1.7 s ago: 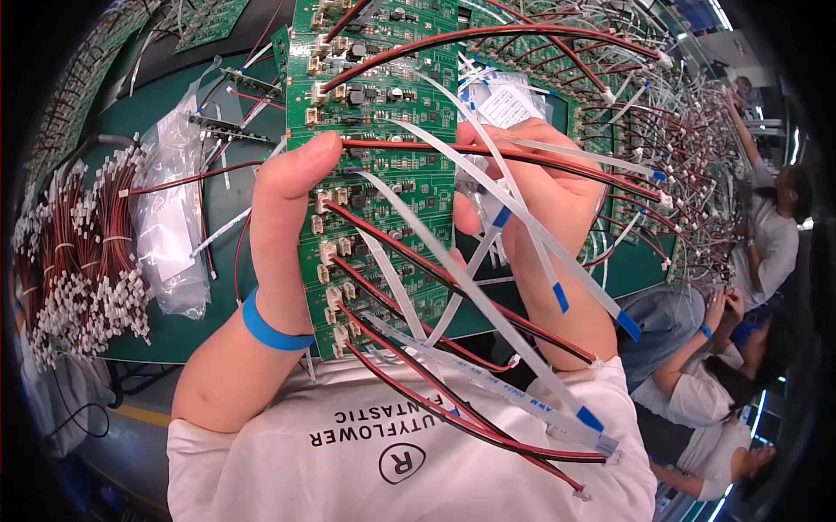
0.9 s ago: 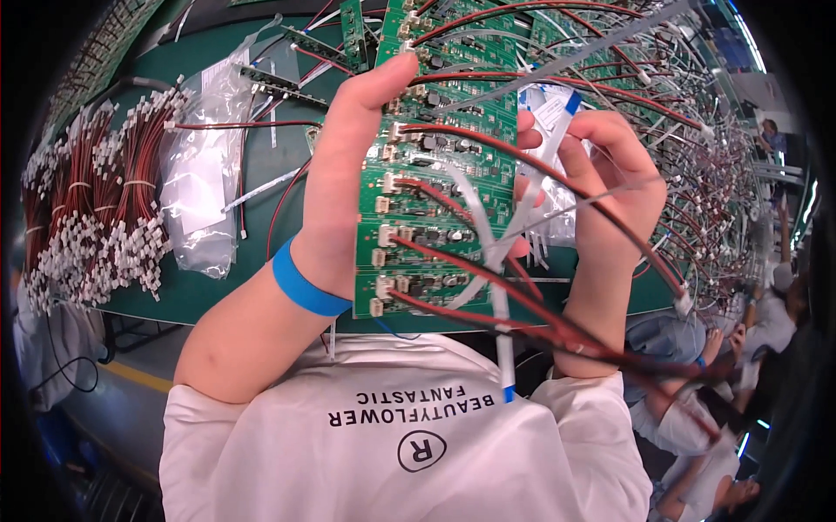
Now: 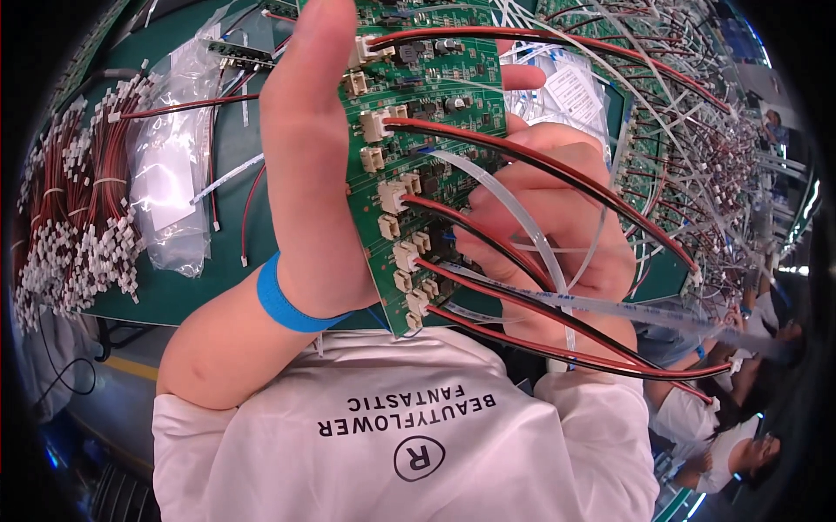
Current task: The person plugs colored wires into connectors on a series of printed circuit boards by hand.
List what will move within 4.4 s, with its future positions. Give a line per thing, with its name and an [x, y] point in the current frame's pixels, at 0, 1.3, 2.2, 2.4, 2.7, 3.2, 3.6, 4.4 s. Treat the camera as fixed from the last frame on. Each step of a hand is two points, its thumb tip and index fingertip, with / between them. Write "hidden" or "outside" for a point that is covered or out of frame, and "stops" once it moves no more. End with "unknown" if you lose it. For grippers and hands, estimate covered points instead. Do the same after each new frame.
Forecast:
green circuit board panel with wires: [425, 117] [427, 127] [401, 105] [409, 107] [416, 118] [408, 103] [405, 104] [422, 108]
white ribbon cable with blue tips: [581, 265] [524, 286] [541, 205] [541, 205] [543, 238] [555, 243] [558, 244] [560, 297]
white ribbon cable with blue tips: [601, 307] [609, 247] [612, 198] [613, 185] [612, 167] hidden hidden hidden
left hand: outside/[483, 19] [395, 91]/[394, 39] [334, 38]/[432, 40] [367, 96]/[422, 29] [395, 119]/[426, 35] [345, 40]/[458, 51] [327, 40]/[452, 46] [344, 43]/[480, 53]
right hand: [453, 244]/[476, 224] [430, 206]/[447, 182] [458, 237]/[455, 197] [446, 251]/[448, 212] [450, 245]/[449, 229] [468, 248]/[472, 228] [463, 260]/[466, 235] [464, 258]/[469, 231]

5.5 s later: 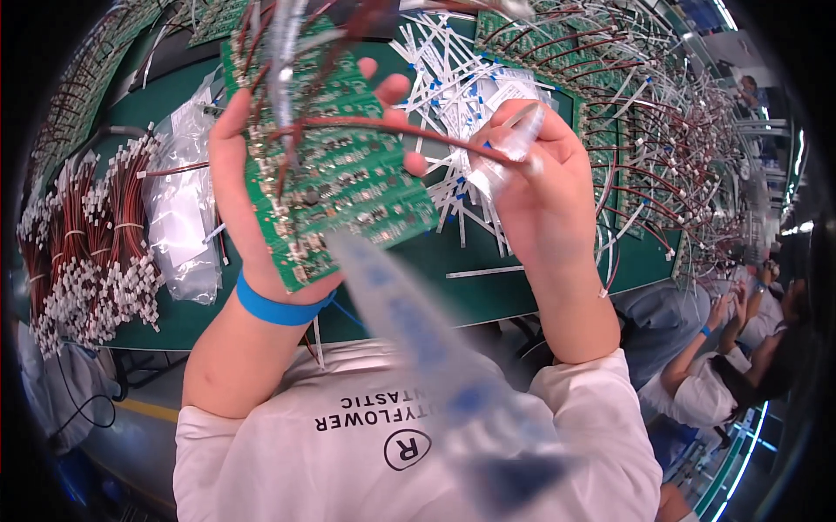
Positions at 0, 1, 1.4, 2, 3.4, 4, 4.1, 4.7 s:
green circuit board panel with wires: [327, 137] [352, 150] [355, 163] [356, 159] [338, 161] [320, 137] [335, 132] [344, 132]
white ribbon cable with blue tips: [509, 146] [544, 219] [508, 236] [491, 242] [451, 237] [379, 171] [397, 181] [385, 124]
white ribbon cable with blue tips: [418, 339] [543, 270] [507, 284] [504, 264] [491, 256] [429, 239] [441, 244] [476, 272]
left hand: [238, 91]/[372, 59] [281, 93]/[409, 85] [271, 89]/[412, 80] [282, 86]/[415, 81] [300, 135]/[315, 84] [260, 99]/[398, 90] [283, 102]/[387, 104] [300, 109]/[395, 103]
right hand: [503, 134]/[497, 116] [415, 239]/[416, 224] [399, 243]/[400, 228] [410, 238]/[404, 234] [389, 237]/[382, 234] [402, 262]/[396, 235] [401, 266]/[395, 248] [410, 273]/[401, 263]

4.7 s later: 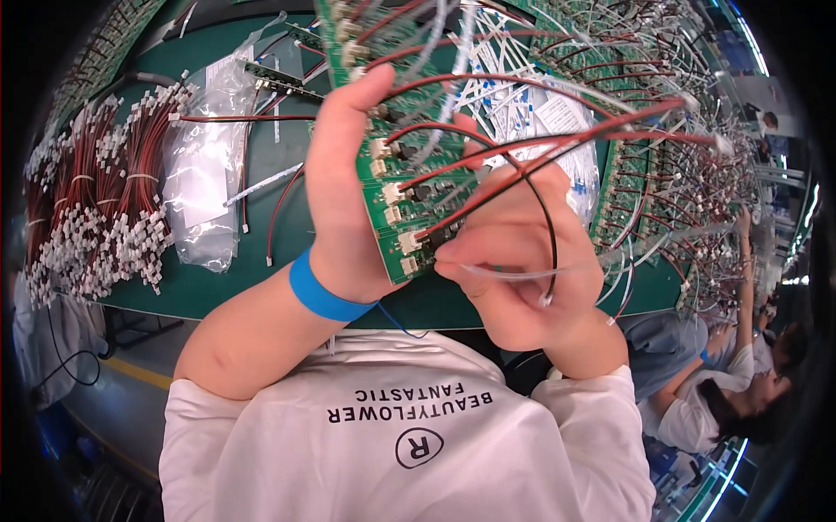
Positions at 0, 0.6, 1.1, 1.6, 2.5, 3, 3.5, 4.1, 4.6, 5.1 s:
green circuit board panel with wires: [402, 111] [364, 102] [424, 122] [376, 94] [369, 99] [405, 111] [409, 121] [408, 134] [403, 128] [375, 113]
white ribbon cable with blue tips: [447, 111] [432, 78] [402, 82] [374, 87] [415, 101] [457, 120] [463, 142] [459, 159] [459, 159] hidden
white ribbon cable with blue tips: [522, 274] [547, 282] [546, 318] [579, 142] [567, 186] [562, 216] [522, 247] [509, 297] [512, 172] [490, 279]
left hand: [361, 78]/[458, 91] [319, 59]/[438, 48] [382, 72]/[472, 93] [294, 34]/[446, 33] [292, 42]/[454, 39] [352, 43]/[494, 62] [368, 61]/[472, 81] [350, 73]/[437, 87] [361, 73]/[462, 87] [346, 80]/[429, 91]
right hand: [452, 266]/[451, 255] [465, 269]/[469, 246] [466, 293]/[457, 284] [575, 169]/[554, 121] [509, 196]/[506, 161] [478, 230]/[485, 212] [451, 242]/[459, 230] [446, 244]/[449, 238] [428, 242]/[428, 235] [427, 247]/[425, 233]

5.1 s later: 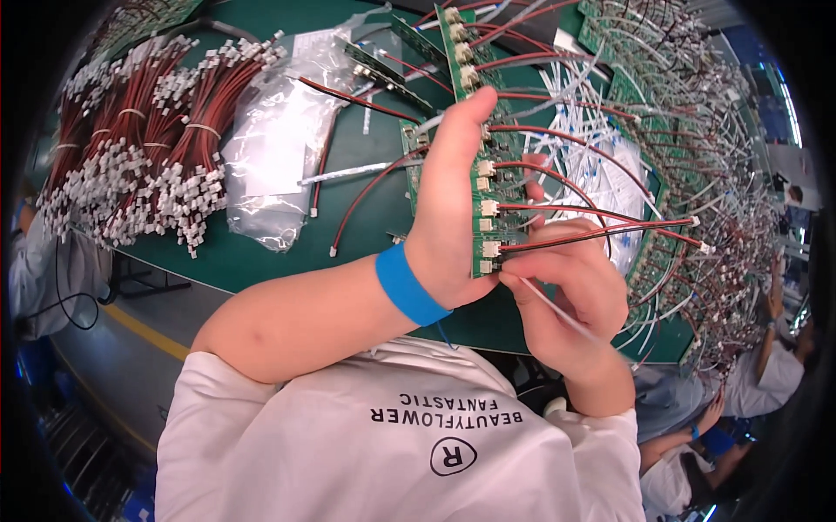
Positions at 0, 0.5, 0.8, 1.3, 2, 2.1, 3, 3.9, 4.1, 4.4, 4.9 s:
green circuit board panel with wires: [486, 137] [492, 130] [494, 130] [577, 188] [605, 352] [601, 350] [576, 297] [606, 293] [633, 327] [612, 346] [566, 396]
white ribbon cable with blue tips: [559, 313] [567, 292] [588, 334] [558, 454] outside outside [615, 493] hidden hidden hidden outside
left hand: [469, 97]/[537, 130] [482, 93]/[541, 119] [488, 93]/[544, 120] [525, 68]/[657, 171] [653, 442]/[662, 325] [652, 450]/[662, 318] [588, 428]/[646, 322] [598, 444]/[641, 320] [602, 445]/[642, 322] [612, 423]/[647, 342] [595, 248]/[652, 327]
right hand: [505, 273]/[513, 261] [521, 272]/[532, 266] [517, 272]/[525, 267] [575, 349]/[589, 345] [603, 425]/[585, 338] [598, 423]/[583, 335] [629, 349]/[603, 298] [635, 382]/[595, 353] [628, 382]/[600, 347] [636, 370]/[639, 341] [618, 350]/[635, 306]

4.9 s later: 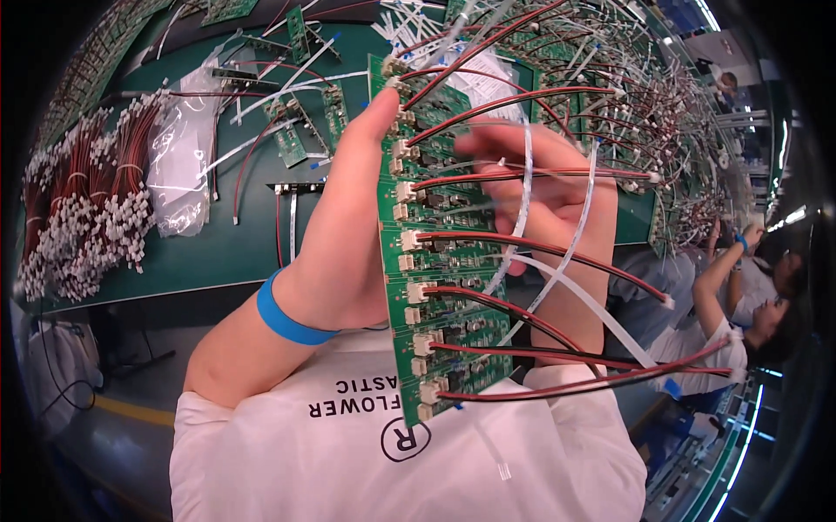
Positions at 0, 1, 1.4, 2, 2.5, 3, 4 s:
green circuit board panel with wires: [444, 241] [397, 258] [398, 253] [438, 251] [424, 244] [421, 222] [461, 209]
left hand: [378, 88]/[500, 133] [369, 126]/[447, 147] [367, 132]/[435, 145] [405, 133]/[476, 149] [395, 139]/[455, 142] [385, 107]/[438, 138] [424, 95]/[485, 128]
right hand: [488, 180]/[482, 132] [416, 175]/[420, 165] [403, 171]/[410, 164] [428, 171]/[429, 165] [423, 176]/[425, 166] [453, 162]/[448, 149] [472, 149]/[478, 139]

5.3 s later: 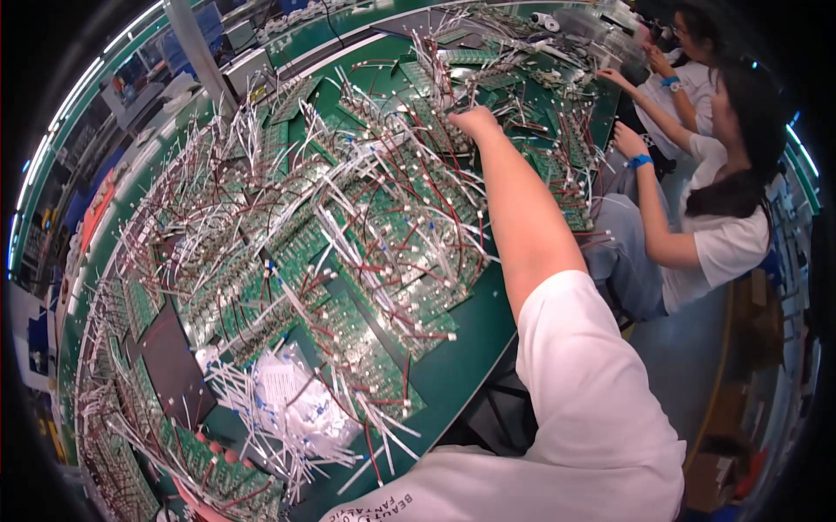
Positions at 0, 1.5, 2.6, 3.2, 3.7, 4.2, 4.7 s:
green circuit board panel with wires: [219, 476] [241, 451] [245, 465] [232, 463] [210, 445] hidden hidden
green circuit board panel with wires: [431, 102] [363, 123] [384, 143] stops
left hand: [182, 469]/[199, 430] [189, 455]/[208, 415] [199, 460]/[216, 426] [192, 470]/[200, 432] [183, 426]/[190, 389] [185, 380]/[196, 346] [182, 368]/[195, 333]
right hand: [450, 119]/[468, 118] [380, 142]/[396, 134] [441, 139]/[448, 131] [428, 99]/[432, 94] [449, 92]/[464, 88] [454, 85]/[466, 80] [451, 85]/[465, 81]

